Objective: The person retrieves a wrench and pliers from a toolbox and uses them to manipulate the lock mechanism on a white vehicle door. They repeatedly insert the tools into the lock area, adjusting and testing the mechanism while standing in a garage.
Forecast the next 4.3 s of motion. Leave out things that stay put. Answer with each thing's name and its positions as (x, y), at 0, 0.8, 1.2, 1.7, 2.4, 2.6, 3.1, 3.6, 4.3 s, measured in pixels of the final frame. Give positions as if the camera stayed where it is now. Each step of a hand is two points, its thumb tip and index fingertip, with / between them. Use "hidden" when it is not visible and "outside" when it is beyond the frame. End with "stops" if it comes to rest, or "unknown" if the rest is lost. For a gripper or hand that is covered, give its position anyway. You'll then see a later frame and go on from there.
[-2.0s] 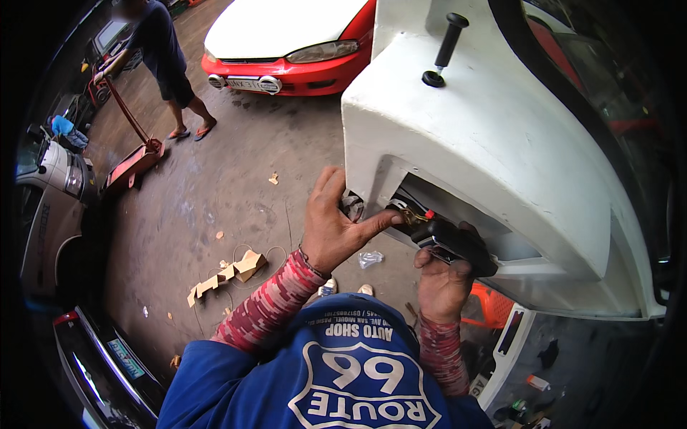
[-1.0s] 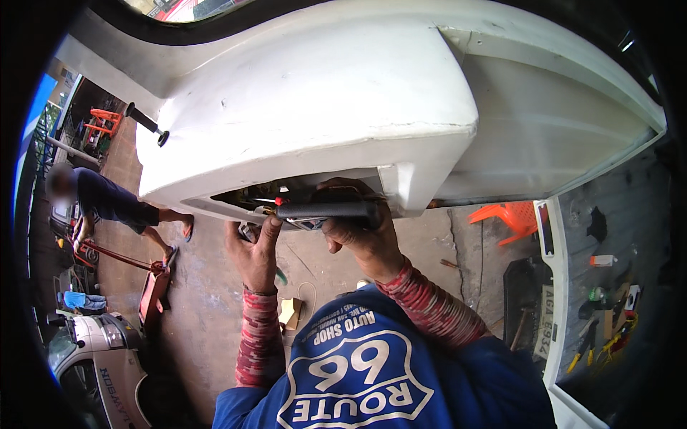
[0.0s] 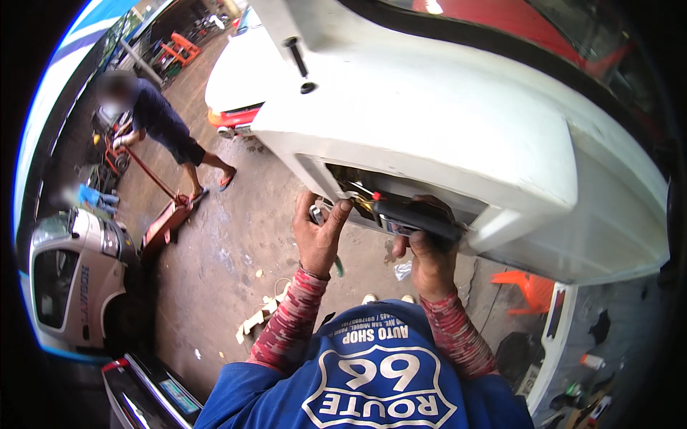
metal pliers with green grips: (320, 214) (333, 253) (332, 248) (326, 248) (315, 257) (319, 264) (329, 274) hidden hidden
black door handle assembly with linkage rod: (415, 218) (430, 255) (428, 253) (430, 238) (413, 256) (406, 266) hidden hidden hidden
left hand: (348, 203)/(332, 195) (340, 245)/(343, 244) (337, 248)/(341, 242) (328, 249)/(335, 246) (317, 255)/(323, 252) (319, 255)/(326, 255) (326, 269)/(332, 267) (321, 273)/(334, 277) (322, 277)/(332, 280)
right hand: (414, 233)/(413, 198) (418, 272)/(440, 238) (416, 270)/(444, 232) (420, 249)/(445, 219) (395, 255)/(418, 225) (386, 258)/(398, 235) (378, 261)/(381, 243) (373, 269)/(379, 249) (369, 266)/(373, 245)

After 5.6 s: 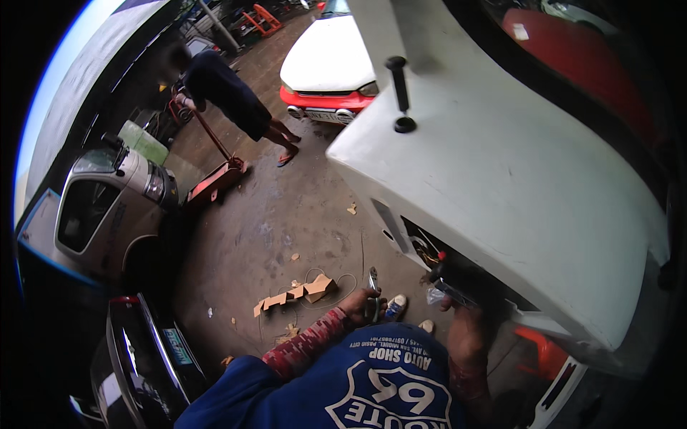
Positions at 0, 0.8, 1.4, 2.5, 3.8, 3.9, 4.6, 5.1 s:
metal pliers with green grips: (374, 290) (372, 260) (377, 286) (384, 269) (392, 257) (392, 254) (378, 289) (421, 253)
black door handle assembly with linkage rod: (464, 285) (466, 273) (469, 269) (474, 275) (487, 269) (489, 268) (505, 248) (494, 254)
left hand: (378, 294)/(383, 297) (377, 271)/(384, 265) (381, 299)/(385, 288) (419, 272)/(429, 260) (404, 270)/(414, 249) (399, 272)/(409, 248) (393, 284)/(391, 293) (442, 256)/(449, 248)
right hand: (472, 310)/(464, 272) (479, 297)/(459, 276) (480, 284)/(462, 282) (485, 302)/(491, 255) (465, 273)/(482, 254) (468, 271)/(483, 254) (489, 253)/(504, 236) (474, 264)/(487, 241)

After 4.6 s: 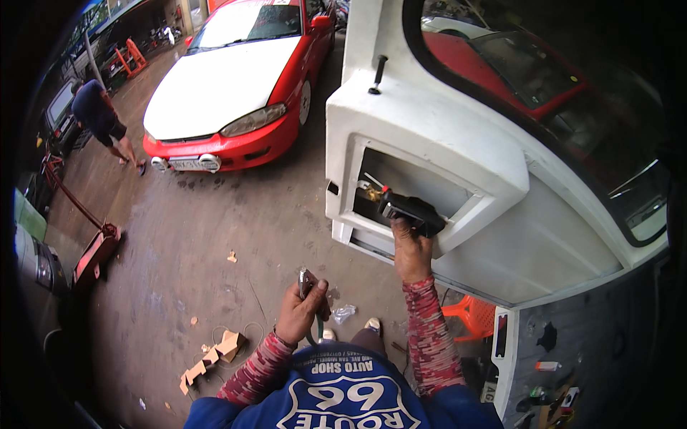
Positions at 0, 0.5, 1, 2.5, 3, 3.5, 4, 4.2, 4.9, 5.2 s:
metal pliers with green grips: (308, 294) (339, 238) (352, 239) (322, 194) (323, 198) (340, 199) (339, 205) (336, 208) (325, 201) (319, 200)
black door handle assembly with linkage rod: (410, 212) (404, 218) (403, 220) (399, 210) (400, 214) (410, 218) (404, 220) (404, 222) (395, 212) (389, 216)
left hand: (321, 281)/(321, 294) (361, 232)/(362, 227) (383, 218)/(368, 214) (357, 191)/(334, 179) (348, 200)/(327, 174) (354, 203)/(330, 183) (350, 204)/(327, 185) (347, 207)/(324, 188) (340, 198)/(322, 179) (340, 196)/(323, 182)
right hand: (398, 220)/(404, 205) (391, 230)/(392, 212) (383, 237)/(375, 215) (405, 221)/(396, 203) (413, 228)/(405, 211) (422, 236)/(416, 205) (416, 235)/(401, 208) (417, 235)/(405, 210) (403, 230)/(391, 208) (386, 235)/(383, 212)

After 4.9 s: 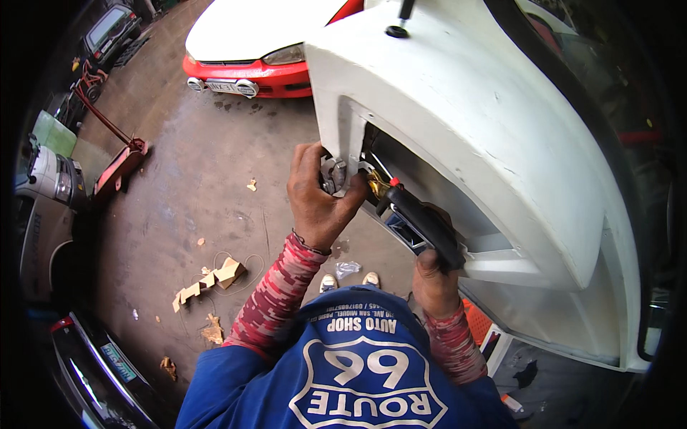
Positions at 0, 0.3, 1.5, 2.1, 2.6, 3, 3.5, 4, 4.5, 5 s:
metal pliers with green grips: (334, 176) (328, 171) (322, 171) (300, 240) (291, 230) (312, 217) (301, 216) (299, 211) (292, 247) (295, 214)
black door handle assembly with linkage rod: (419, 223) (410, 224) (407, 221) (413, 220) (423, 219) (416, 222) (384, 241) (386, 237) (414, 216) (418, 216)
left hand: (356, 176)/(338, 146) (357, 172)/(340, 148) (349, 178)/(333, 147) (322, 270)/(313, 241) (287, 281)/(292, 270) (287, 268)/(307, 256) (284, 278)/(299, 264) (277, 277)/(287, 242) (267, 300)/(269, 276) (259, 255)/(274, 245)
right hand: (419, 255)/(417, 211) (396, 249)/(404, 214) (386, 248)/(393, 206) (427, 250)/(425, 199) (430, 240)/(436, 203) (429, 250)/(423, 205) (378, 274)/(391, 231) (380, 263)/(390, 226) (407, 253)/(413, 186) (416, 250)/(426, 192)

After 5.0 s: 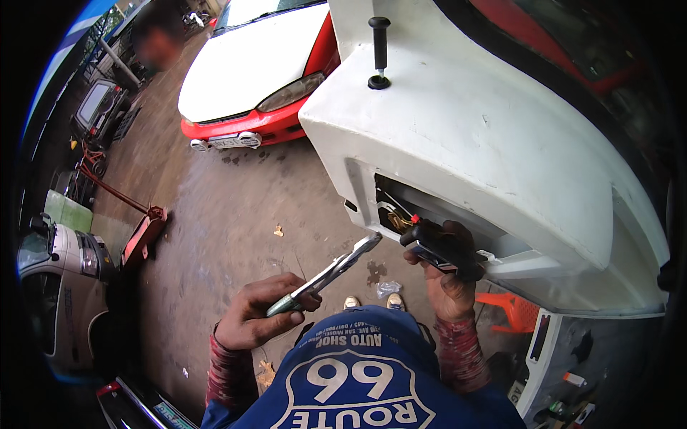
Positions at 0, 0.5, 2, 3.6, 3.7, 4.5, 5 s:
metal pliers with green grips: (325, 276) (332, 271) (340, 232) (326, 230) (325, 230) (339, 223) (347, 210)
black door handle assembly with linkage rod: (441, 248) (433, 261) (389, 243) (384, 252) (383, 253) (413, 253) (427, 247)
left hand: (300, 320)/(312, 307) (290, 319)/(315, 304) (384, 250)/(368, 232) (383, 257)/(364, 233) (383, 258)/(363, 230) (397, 259)/(377, 234) (401, 251)/(381, 219)
right hand: (445, 283)/(445, 220) (438, 294)/(439, 237) (378, 221)/(370, 207) (358, 214)/(350, 186) (351, 214)/(342, 189) (390, 198)/(395, 184) (405, 181)/(407, 170)

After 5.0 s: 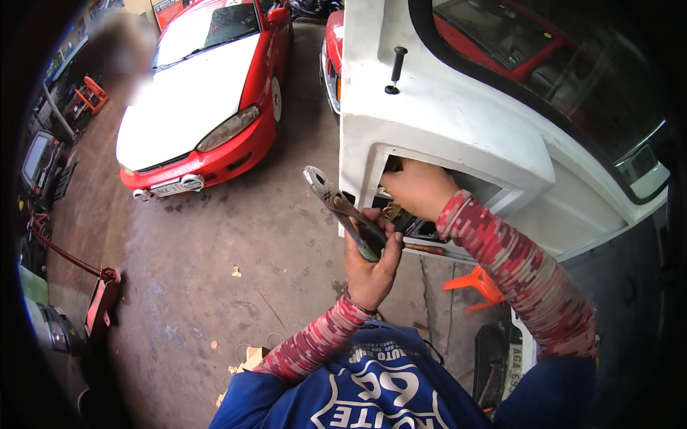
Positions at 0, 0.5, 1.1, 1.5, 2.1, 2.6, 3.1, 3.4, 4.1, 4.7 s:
metal pliers with green grips: (343, 212) (352, 212) (336, 220) (354, 253) (362, 238) (357, 227) (359, 216) (366, 218) (408, 261) (340, 335)
black door handle assembly with linkage rod: (419, 225) (425, 234) (433, 244) (419, 266) (395, 278) (395, 269) (395, 256) (389, 251) (428, 276) (424, 322)
left hand: (398, 234)/(375, 213) (397, 237)/(378, 213) (391, 246)/(376, 223) (427, 268)/(363, 246) (426, 252)/(365, 230) (422, 241)/(360, 215) (412, 241)/(361, 207) (406, 238)/(362, 196) (432, 272)/(398, 239) (368, 342)/(343, 321)
right hand: (386, 179)/(384, 171) (392, 172)/(398, 163) (399, 204)/(392, 213) (390, 235)/(377, 212) (352, 215)/(340, 206) (351, 198)/(344, 186) (359, 191)/(347, 189) (363, 182)/(352, 180) (412, 236)/(399, 236) (412, 275)/(403, 287)

